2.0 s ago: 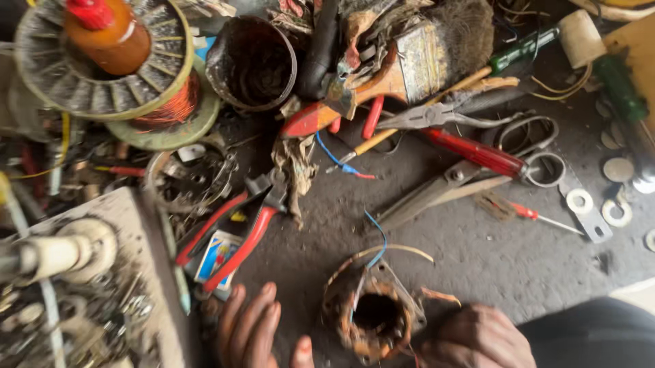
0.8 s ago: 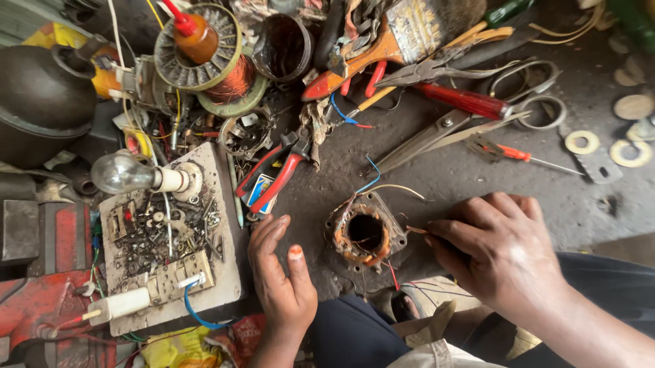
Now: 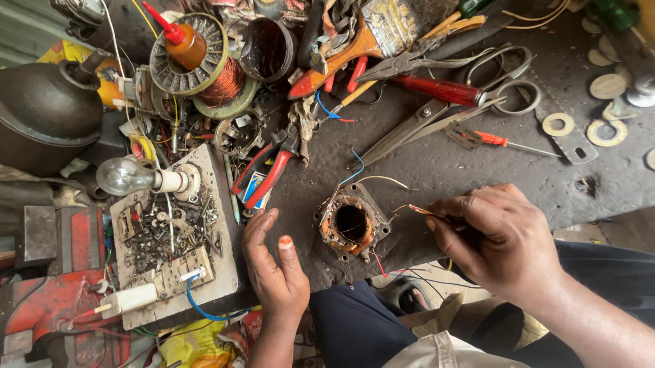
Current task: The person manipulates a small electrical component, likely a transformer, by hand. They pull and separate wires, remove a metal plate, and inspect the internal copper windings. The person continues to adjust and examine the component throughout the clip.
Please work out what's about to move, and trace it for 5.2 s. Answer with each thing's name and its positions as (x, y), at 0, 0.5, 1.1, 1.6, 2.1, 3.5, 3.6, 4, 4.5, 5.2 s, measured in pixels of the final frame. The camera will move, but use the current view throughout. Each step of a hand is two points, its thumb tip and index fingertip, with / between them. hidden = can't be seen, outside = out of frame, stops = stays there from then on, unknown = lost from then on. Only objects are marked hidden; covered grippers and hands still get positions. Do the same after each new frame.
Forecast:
yellow wire with orange sleeved end: (425, 213) (426, 218) (429, 222) (442, 215) (443, 204) (454, 195) (456, 196) (457, 197) (452, 201) (446, 204)
left hand: (285, 237)/(269, 217) (284, 236)/(269, 216) (282, 236)/(268, 216) (281, 237)/(265, 217) (280, 236)/(262, 217) (279, 237)/(263, 217) (281, 237)/(264, 217) (297, 237)/(261, 215) (370, 246)/(298, 196) (371, 235)/(314, 185)
right hand: (433, 226)/(440, 213) (434, 233)/(439, 222) (439, 239)/(439, 222) (449, 231)/(448, 209) (461, 216)/(452, 194) (477, 209)/(467, 191) (479, 209)/(469, 192) (479, 207)/(469, 193) (477, 214)/(464, 196) (473, 219)/(460, 202)

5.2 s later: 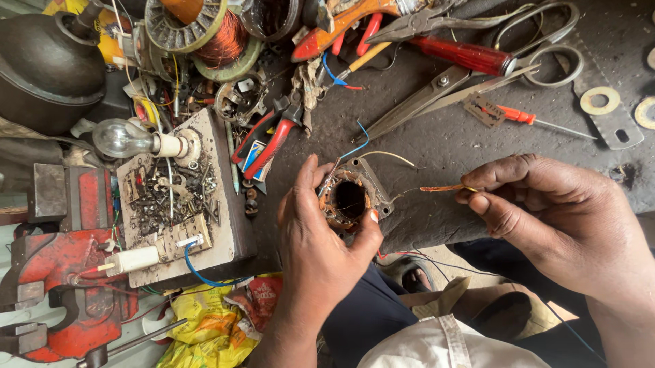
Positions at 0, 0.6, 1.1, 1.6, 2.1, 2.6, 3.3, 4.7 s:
yellow wire with orange sleeved end: (458, 187) (456, 191) (461, 193) (497, 192) (492, 208) (466, 244) (472, 186) (448, 171)
left hand: (371, 215)/(311, 157) (368, 208)/(325, 161) (363, 211)/(327, 163) (355, 220)/(317, 174) (348, 215)/(312, 171) (349, 212)/(313, 170) (348, 211)/(310, 172) (364, 222)/(332, 163)
right hand: (487, 207)/(475, 186) (484, 208)/(472, 191) (486, 212)/(476, 196) (497, 218)/(486, 183) (472, 226)/(468, 209) (447, 263)/(444, 251) (457, 199)/(447, 181) (453, 182)/(447, 169)

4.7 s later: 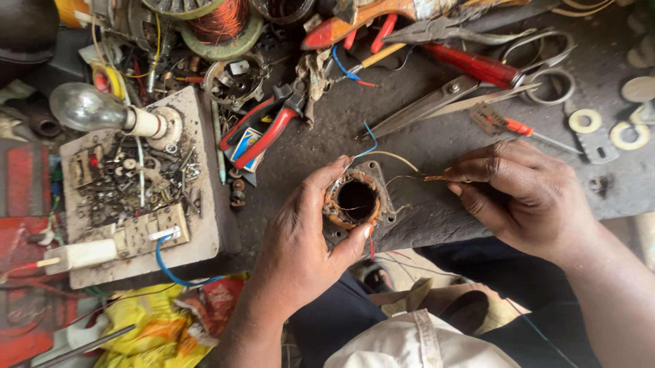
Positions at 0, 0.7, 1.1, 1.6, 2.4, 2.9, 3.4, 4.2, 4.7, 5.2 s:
small motor stator with copper windings: (357, 199) (357, 201) (362, 198) (359, 201) (358, 200) (358, 198) (360, 197) (373, 197) stops
yellow wire with orange sleeved end: (438, 179) (457, 209) (514, 188) stops
left hand: (366, 227)/(338, 163) (363, 227)/(338, 169) (358, 237)/(328, 172) (344, 247)/(315, 181) (343, 243)/(319, 180) (340, 240)/(320, 179) (340, 235)/(321, 175) (345, 230)/(325, 173) stops
right hand: (454, 189)/(452, 177) (449, 231)/(450, 197) (412, 227)/(385, 200) (398, 229)/(375, 202) (389, 225)/(375, 197) (385, 218)/(377, 193) (393, 217)/(382, 186) (403, 278)/(408, 252) (389, 270)/(393, 262) (377, 283)/(382, 276)

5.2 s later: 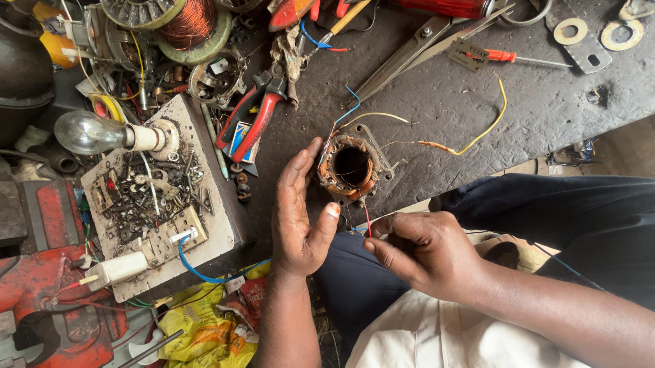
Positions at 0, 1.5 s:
right hand: (372, 249)/(377, 243) (382, 239)/(384, 230)

